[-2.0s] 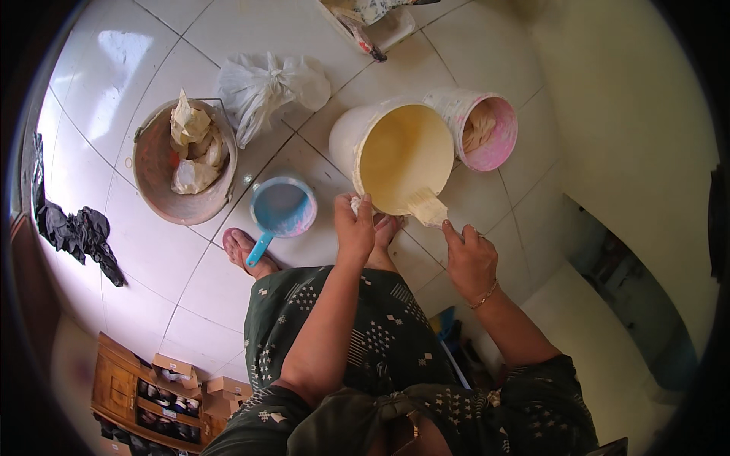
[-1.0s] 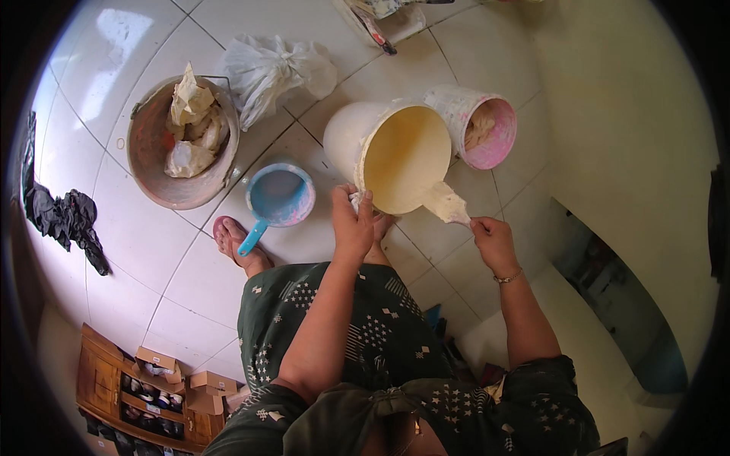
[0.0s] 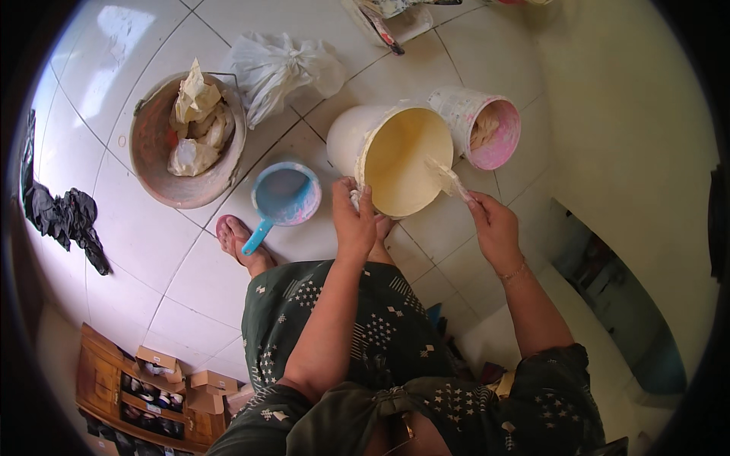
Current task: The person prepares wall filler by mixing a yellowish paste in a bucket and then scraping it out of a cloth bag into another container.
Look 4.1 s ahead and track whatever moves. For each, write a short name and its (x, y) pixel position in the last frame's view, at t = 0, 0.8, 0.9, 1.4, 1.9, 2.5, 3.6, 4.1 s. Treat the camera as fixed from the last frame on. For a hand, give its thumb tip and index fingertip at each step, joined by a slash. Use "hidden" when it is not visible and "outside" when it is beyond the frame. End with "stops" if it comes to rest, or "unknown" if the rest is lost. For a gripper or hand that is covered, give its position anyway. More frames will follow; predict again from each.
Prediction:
paint-covered brush with pink handle: (453, 184) (451, 190) (464, 191) (449, 197) (450, 186) (455, 34) (414, 18) (414, 18)
large cream paint bucket: (396, 157) (392, 156) (391, 155) (392, 153) (393, 154) (397, 143) stops
brown bucket holding empty bags: (187, 139) (187, 139) (187, 139) (187, 139) (187, 139) (187, 139) (188, 136) outside
blue water dipper: (285, 195) (285, 195) (285, 195) (285, 195) (285, 195) (285, 195) (288, 191) (278, 82)
small crumpled white rag: (355, 198) (340, 195) (340, 195) (342, 188) (343, 191) (342, 186) (192, 204) (202, 23)
left hand: (367, 188)/(357, 183) (349, 186)/(342, 179) (349, 185)/(342, 178) (353, 181)/(344, 174) (350, 180)/(341, 173) (350, 178)/(342, 162) (185, 188)/(187, 188) (204, 1)/(204, 2)
right hand: (473, 206)/(472, 196) (468, 204)/(466, 198) (480, 213)/(479, 203) (475, 232)/(467, 212) (475, 210)/(471, 202) (487, 58)/(480, 54) (293, 212)/(293, 214) (292, 99)/(292, 96)

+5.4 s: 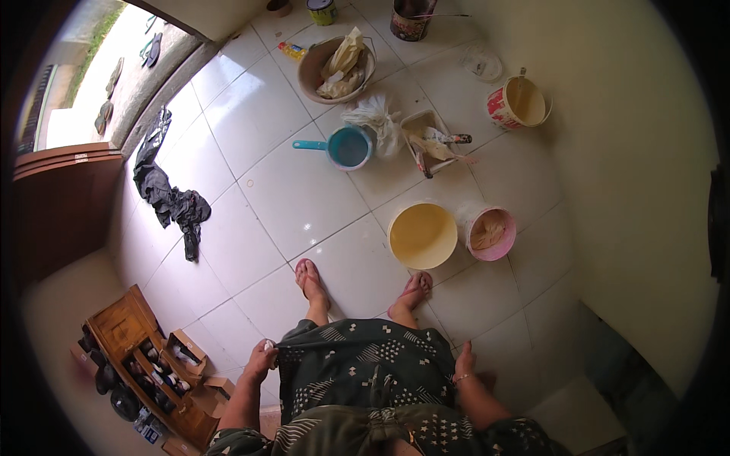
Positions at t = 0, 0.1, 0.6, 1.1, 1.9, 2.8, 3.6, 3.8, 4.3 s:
small crumpled white rag: (269, 347) (259, 351) (250, 199) (265, 86) hidden (280, 52) (280, 41) (251, 64) hidden
left hand: (279, 352)/(278, 349) (268, 356)/(267, 353) (324, 414)/(338, 392) (274, 92)/(271, 98) (310, 53)/(303, 65) (299, 48)/(285, 46) (287, 32)/(284, 37) (262, 55)/(257, 58) (349, 269)/(346, 269)
right hand: (470, 341)/(465, 351) (494, 335)/(480, 343) (474, 351)/(453, 371) (415, 264)/(409, 264) (407, 260)/(399, 257) (397, 241)/(387, 238) (400, 245)/(397, 245) (412, 278)/(401, 275) (412, 308)/(402, 312)

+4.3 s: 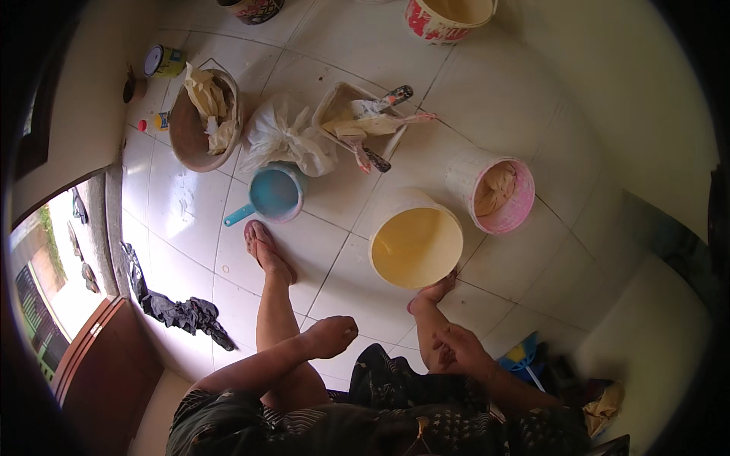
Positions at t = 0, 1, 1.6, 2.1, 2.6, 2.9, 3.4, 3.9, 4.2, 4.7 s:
large cream paint bucket: (415, 242) (408, 213) (393, 153) stops
small white bucket with pink interior: (496, 193) (496, 193) (496, 193) (496, 193) (496, 193) (496, 193) (496, 193) (496, 193) (492, 190) (498, 224)
bag of cream paste: (496, 189) (496, 189) (496, 189) (496, 189) (489, 182) (493, 186) (489, 190) (480, 180) (481, 180) (501, 200)
small crumpled white rag: hidden hidden (258, 104) (355, 200) (342, 213) (347, 212) (357, 229) stops
left hand: (353, 330)/(351, 326) (252, 181)/(253, 178) (274, 93)/(276, 87) (362, 221)/(361, 201) (349, 229)/(350, 209) (349, 230)/(353, 202) (425, 251)/(430, 219) (438, 233)/(450, 214) (444, 230)/(467, 216) (455, 231)/(466, 184)
right hand: (444, 327)/(436, 331) (415, 208)/(399, 208) (401, 187)/(388, 193) (498, 200)/(493, 195) (502, 180)/(507, 177) (516, 189)/(521, 188) (504, 191)/(507, 187) (491, 187)/(490, 168) (493, 182)/(491, 173) (515, 205)/(514, 197)

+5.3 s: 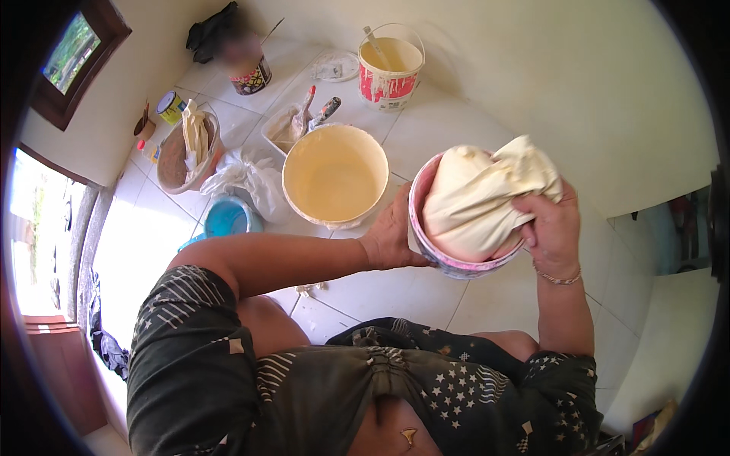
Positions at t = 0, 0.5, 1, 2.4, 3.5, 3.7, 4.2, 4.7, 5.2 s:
small white bucket with pink interior: (462, 229) (464, 224) (472, 268) (484, 304) (417, 247) (417, 247) hidden hidden hidden
bag of cream paste: (481, 202) (489, 193) (414, 191) (536, 154) (541, 189) (499, 189) (381, 221) (376, 230) (383, 232)
left hand: (441, 264)/(434, 171) (467, 264)/(455, 161) (450, 300)/(462, 238) (439, 264)/(471, 215) (406, 245)/(409, 126) (375, 270)/(411, 104) (390, 270)/(421, 248) (387, 241)/(411, 260) (397, 231)/(423, 259)
right hand: (516, 203)/(509, 175) (537, 178)/(531, 144) (443, 170)/(444, 159) (657, 105)/(650, 93) (647, 165)/(648, 131) (621, 161)/(622, 108) (394, 149)/(389, 140) (376, 183)/(376, 189) (388, 180)/(391, 197)

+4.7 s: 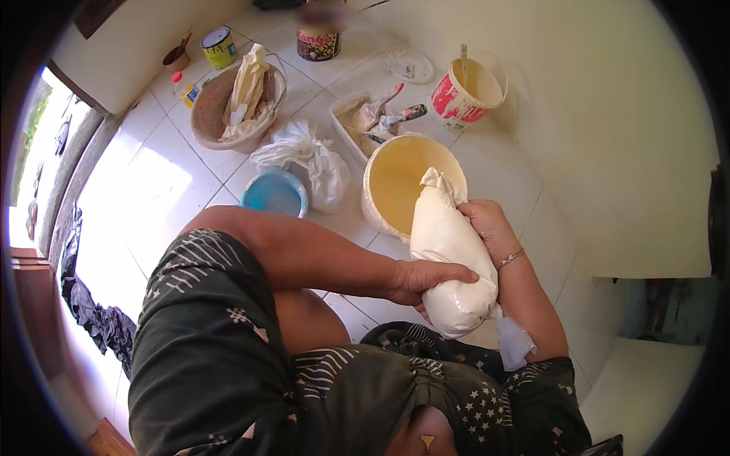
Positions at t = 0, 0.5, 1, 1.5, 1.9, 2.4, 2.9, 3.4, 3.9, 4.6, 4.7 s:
bag of cream paste: (453, 256) (460, 260) (458, 255) (460, 255) (462, 259) (464, 260) (453, 245) (455, 243) (460, 249) (457, 240) (456, 241)
left hand: (477, 274)/(471, 288) (492, 270)/(492, 293) (493, 281)/(486, 297) (493, 279)/(488, 292) (495, 279)/(485, 300) (495, 280)/(480, 295) (496, 276)/(484, 279) (493, 276)/(483, 280) (495, 277)/(482, 286) (504, 274)/(483, 287) (503, 274)/(481, 287)
right hand: (456, 210)/(452, 214) (462, 208)/(457, 223) (457, 214)/(445, 225) (455, 227)/(448, 228) (456, 233)/(447, 229) (456, 233)/(448, 228) (447, 206)/(433, 210) (447, 216)/(442, 219) stops

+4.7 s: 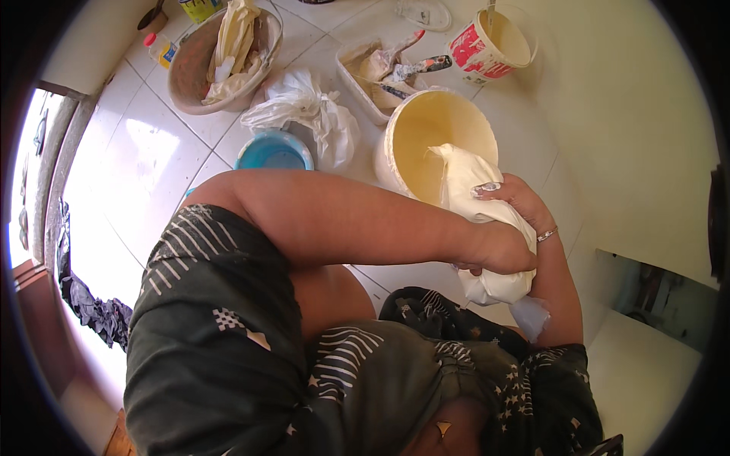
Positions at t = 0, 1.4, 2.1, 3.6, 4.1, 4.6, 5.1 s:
left hand: (536, 263)/(508, 269) (518, 276)/(488, 280) (527, 281)/(497, 277) (523, 280)/(495, 273) (519, 285)/(497, 274) (521, 275)/(498, 268) (515, 257)/(501, 252)
right hand: (477, 191)/(466, 185) (470, 186)/(461, 175) (472, 176)/(464, 164) (476, 153)/(464, 152) (469, 172)/(458, 165) (457, 163)/(457, 166) (464, 159)/(462, 161)

